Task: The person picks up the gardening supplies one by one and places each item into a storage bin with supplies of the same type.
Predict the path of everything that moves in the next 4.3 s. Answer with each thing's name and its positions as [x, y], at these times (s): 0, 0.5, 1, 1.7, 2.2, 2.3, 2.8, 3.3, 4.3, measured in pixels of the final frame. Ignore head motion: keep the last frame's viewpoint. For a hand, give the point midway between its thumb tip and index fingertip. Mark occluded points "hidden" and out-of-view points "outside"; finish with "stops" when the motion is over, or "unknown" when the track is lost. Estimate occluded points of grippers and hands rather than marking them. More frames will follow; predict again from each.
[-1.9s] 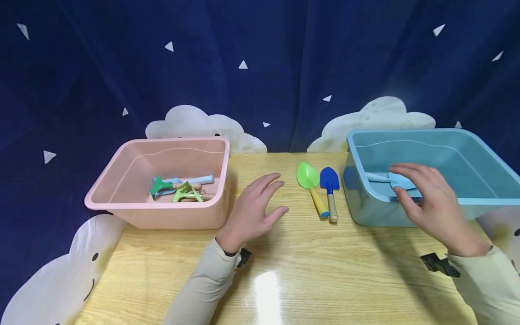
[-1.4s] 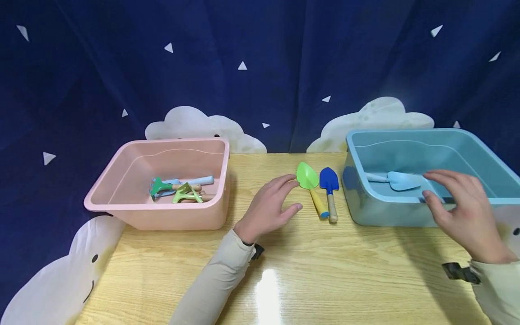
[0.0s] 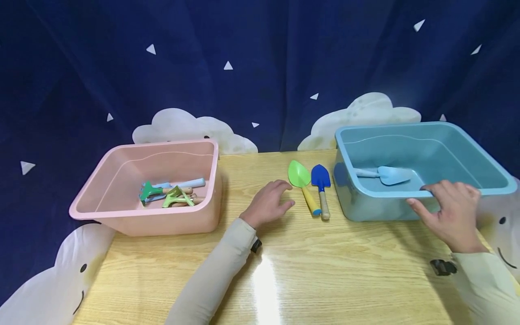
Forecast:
left hand: [295, 195] [307, 192] [317, 199] [311, 193] [300, 193] stops

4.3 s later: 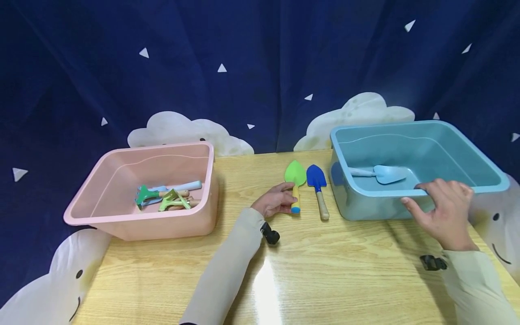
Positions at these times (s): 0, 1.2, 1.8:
green trowel with yellow handle: [296, 185] [298, 134] [332, 121]
left hand: [298, 192] [299, 148] [328, 136]

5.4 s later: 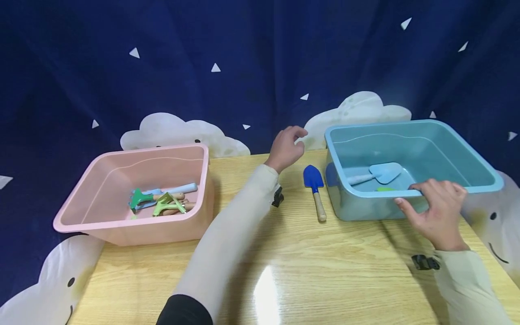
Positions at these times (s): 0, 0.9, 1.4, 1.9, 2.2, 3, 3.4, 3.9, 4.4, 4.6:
dark blue trowel with wooden handle: [315, 190] [315, 190] [315, 190] [316, 190] [314, 190] [302, 188] [299, 188] [299, 190] [302, 192] [303, 193]
left hand: [307, 138] [304, 179] [323, 199] [322, 203] [318, 199] [298, 193] [293, 192] [293, 192] [296, 198] [298, 200]

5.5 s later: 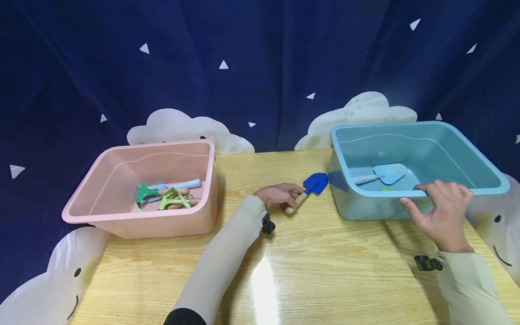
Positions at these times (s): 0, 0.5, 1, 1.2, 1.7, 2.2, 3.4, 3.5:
dark blue trowel with wooden handle: [308, 192] [308, 194] [308, 194] [308, 194] [301, 186] [294, 168] [313, 130] [319, 124]
left hand: [302, 199] [304, 201] [304, 202] [304, 202] [297, 196] [290, 181] [307, 145] [311, 141]

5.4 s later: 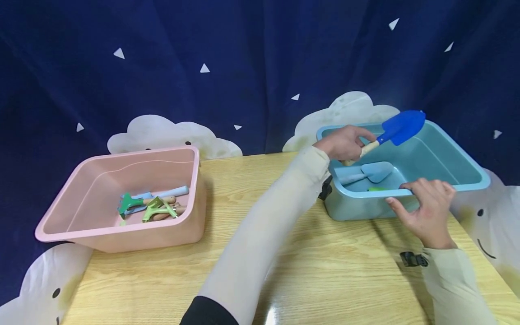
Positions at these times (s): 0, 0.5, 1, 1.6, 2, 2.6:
dark blue trowel with wooden handle: [383, 138] [380, 142] [368, 185] stops
left hand: [367, 148] [365, 152] [363, 146] [321, 146] [296, 181] [258, 213]

